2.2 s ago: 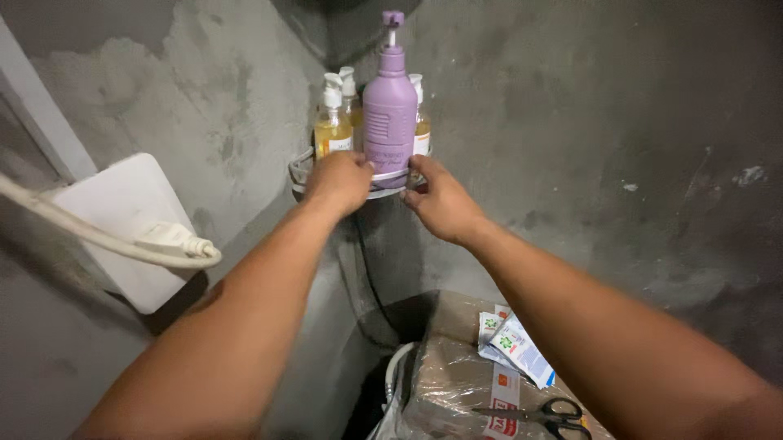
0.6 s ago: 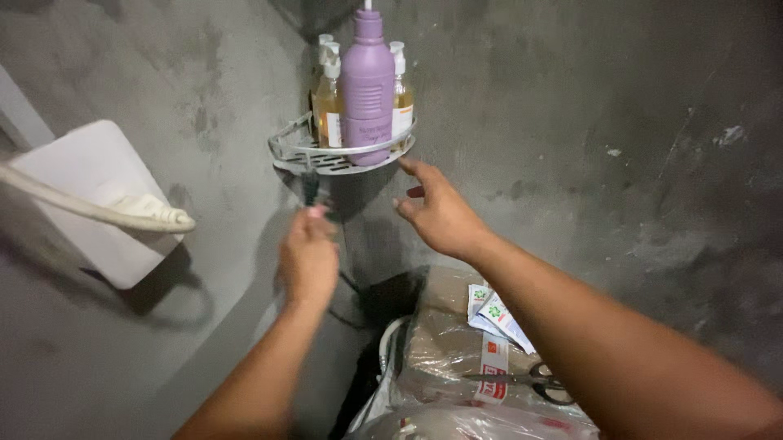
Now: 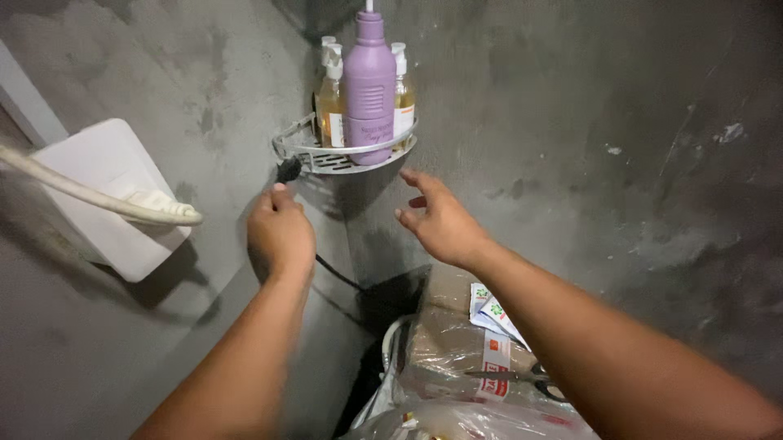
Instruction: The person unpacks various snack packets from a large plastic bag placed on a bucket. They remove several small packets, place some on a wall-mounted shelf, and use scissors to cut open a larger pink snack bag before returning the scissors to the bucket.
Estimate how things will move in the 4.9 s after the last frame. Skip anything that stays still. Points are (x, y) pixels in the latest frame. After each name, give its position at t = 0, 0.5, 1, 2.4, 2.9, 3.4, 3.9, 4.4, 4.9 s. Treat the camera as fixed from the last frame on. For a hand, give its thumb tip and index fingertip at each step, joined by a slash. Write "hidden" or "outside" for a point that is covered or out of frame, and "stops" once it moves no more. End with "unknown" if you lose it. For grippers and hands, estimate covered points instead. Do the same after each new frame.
black power cord with plug: (322, 262) (322, 258) (324, 253) (421, 378) stops
left hand: (277, 185)/(295, 205) (281, 173)/(292, 190) (296, 172)/(303, 185) (482, 437)/(478, 413) outside outside outside outside outside
right hand: (398, 213)/(404, 170) (402, 220)/(407, 179) (401, 225)/(407, 184) outside/(532, 406) outside outside outside outside outside

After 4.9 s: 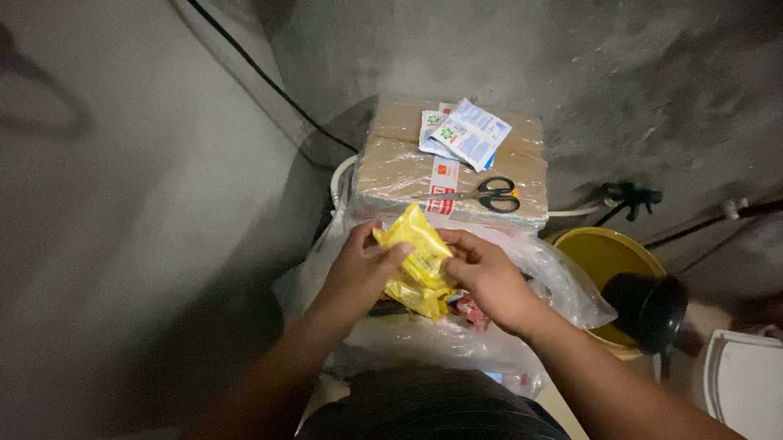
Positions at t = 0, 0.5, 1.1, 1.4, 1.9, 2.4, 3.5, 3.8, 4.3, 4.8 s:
yellow soap packet: (416, 244) (401, 221) (404, 227) (396, 236) (307, 113) outside outside outside outside outside
left hand: (404, 247)/(391, 233) (361, 201)/(371, 202) (341, 201)/(365, 208) (378, 230)/(387, 221) (302, 127)/(304, 110) outside outside outside (324, 42)/(319, 6) (376, 236)/(380, 217)
right hand: (444, 265)/(428, 240) (439, 242)/(438, 224) (456, 227)/(451, 219) (448, 212)/(443, 206) (401, 167)/(394, 149) (338, 50)/(336, 31) (348, 49)/(348, 38) (372, 69)/(369, 56) (433, 145)/(428, 126) (436, 240)/(434, 221)

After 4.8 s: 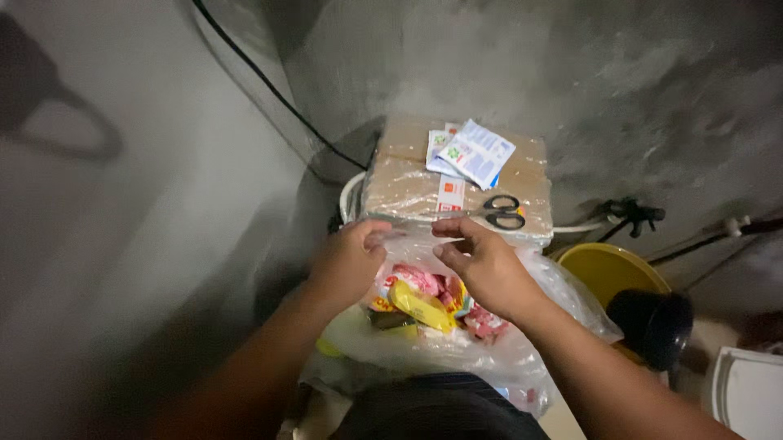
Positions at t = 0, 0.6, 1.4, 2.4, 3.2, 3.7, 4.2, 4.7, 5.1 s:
yellow soap packet: (422, 307) (422, 303) (423, 298) (426, 219) outside outside outside outside outside
left hand: (380, 247)/(385, 227) (399, 306)/(407, 282) (418, 294)/(415, 278) (414, 230)/(421, 224) outside outside outside outside outside
right hand: (440, 251)/(438, 232) (437, 325)/(435, 295) (442, 328)/(439, 286) (458, 250)/(451, 239) (434, 181)/(425, 166) (427, 158)/(419, 146) (431, 156)/(422, 147) (436, 161)/(426, 151) (458, 187)/(452, 177)

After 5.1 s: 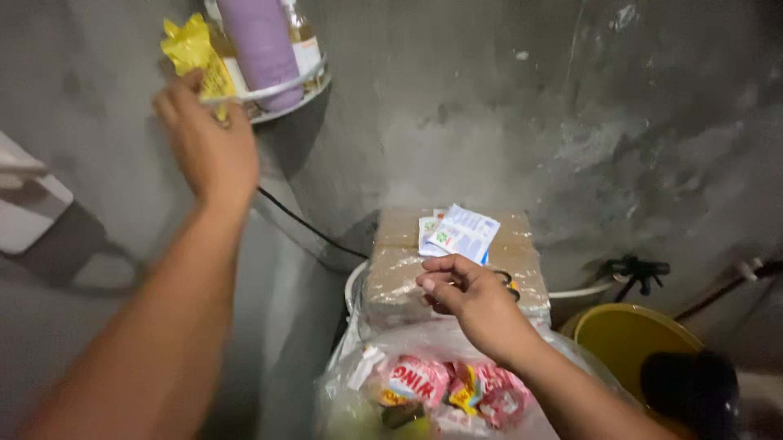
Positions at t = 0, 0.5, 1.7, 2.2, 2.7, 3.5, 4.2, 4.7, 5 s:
large clear plastic bag: (447, 385) (447, 385) (447, 385) outside outside outside outside outside outside
red Downy sachet: (535, 375) (535, 375) (535, 375) (535, 375) (540, 382) (544, 374) (532, 378) outside (415, 410)
left hand: (234, 103)/(197, 74) (328, 225)/(313, 204) outside/(448, 415) outside/(472, 432) outside (466, 435)/(459, 401) outside/(449, 416) (455, 419)/(483, 429) (415, 419)/(424, 422)
right hand: (428, 283)/(424, 274) (451, 327)/(447, 316) outside outside (555, 430)/(558, 418) (553, 397)/(563, 390) (556, 399)/(549, 363) outside/(482, 413) outside

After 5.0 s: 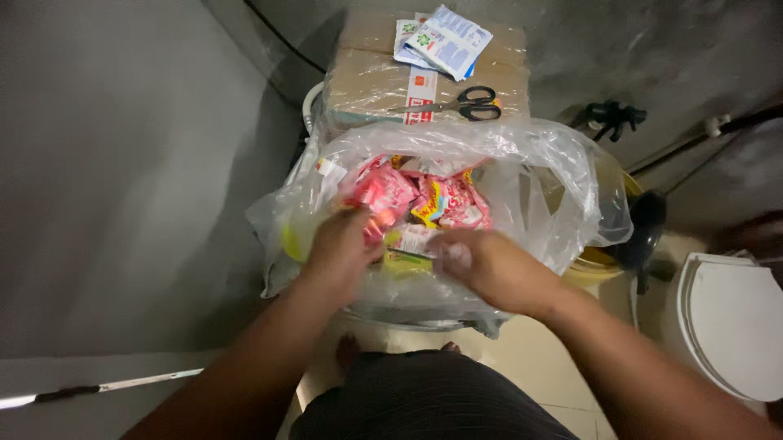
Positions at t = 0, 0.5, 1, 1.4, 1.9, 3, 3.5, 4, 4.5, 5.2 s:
large clear plastic bag: (438, 220) (429, 226) (409, 224) (409, 224) (421, 216) (434, 203) stops
red Downy sachet: (369, 218) (322, 181) (304, 161) (322, 163) (338, 147) (325, 138) (318, 148) (353, 157) (448, 202) (556, 253)
pink Wings packet: (385, 192) (385, 192) (385, 192) (385, 192) (385, 192) (385, 192) (371, 184) (404, 179) (419, 174) (419, 174)
crumpled pink Wings packet: (453, 203) (453, 203) (453, 203) (453, 203) (453, 203) (470, 178) stops
left hand: (367, 211)/(376, 217) (322, 195)/(330, 187) (299, 165)/(310, 156) (320, 174)/(336, 161) (332, 154)/(346, 142) (318, 138)/(334, 126) (311, 150)/(329, 144) (348, 154)/(359, 146) (463, 221)/(463, 197) (560, 255)/(567, 258)
right hand: (440, 266)/(429, 248) (426, 276)/(418, 266) (410, 261)/(400, 224) (464, 223)/(469, 199) (480, 179)/(495, 126) (459, 221)/(455, 212) (389, 197)/(399, 160) (427, 177)/(431, 148) (485, 224)/(472, 211) (578, 279)/(577, 262)

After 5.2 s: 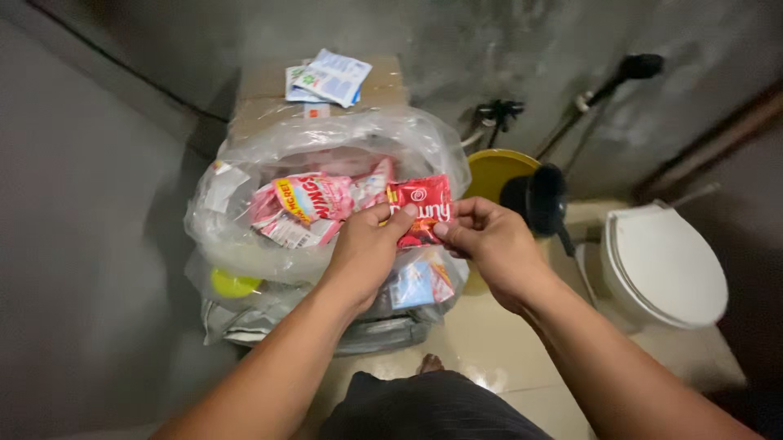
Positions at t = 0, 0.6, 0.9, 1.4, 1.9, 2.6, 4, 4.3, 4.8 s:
red Downy sachet: (420, 211) (577, 272) (704, 342) outside outside outside outside outside outside
left hand: (412, 208)/(426, 213) (584, 274)/(585, 283) (742, 347)/(731, 359) outside outside outside outside outside outside
right hand: (440, 226)/(440, 215) (614, 318)/(613, 296) (758, 413)/(756, 386) outside outside outside outside outside outside

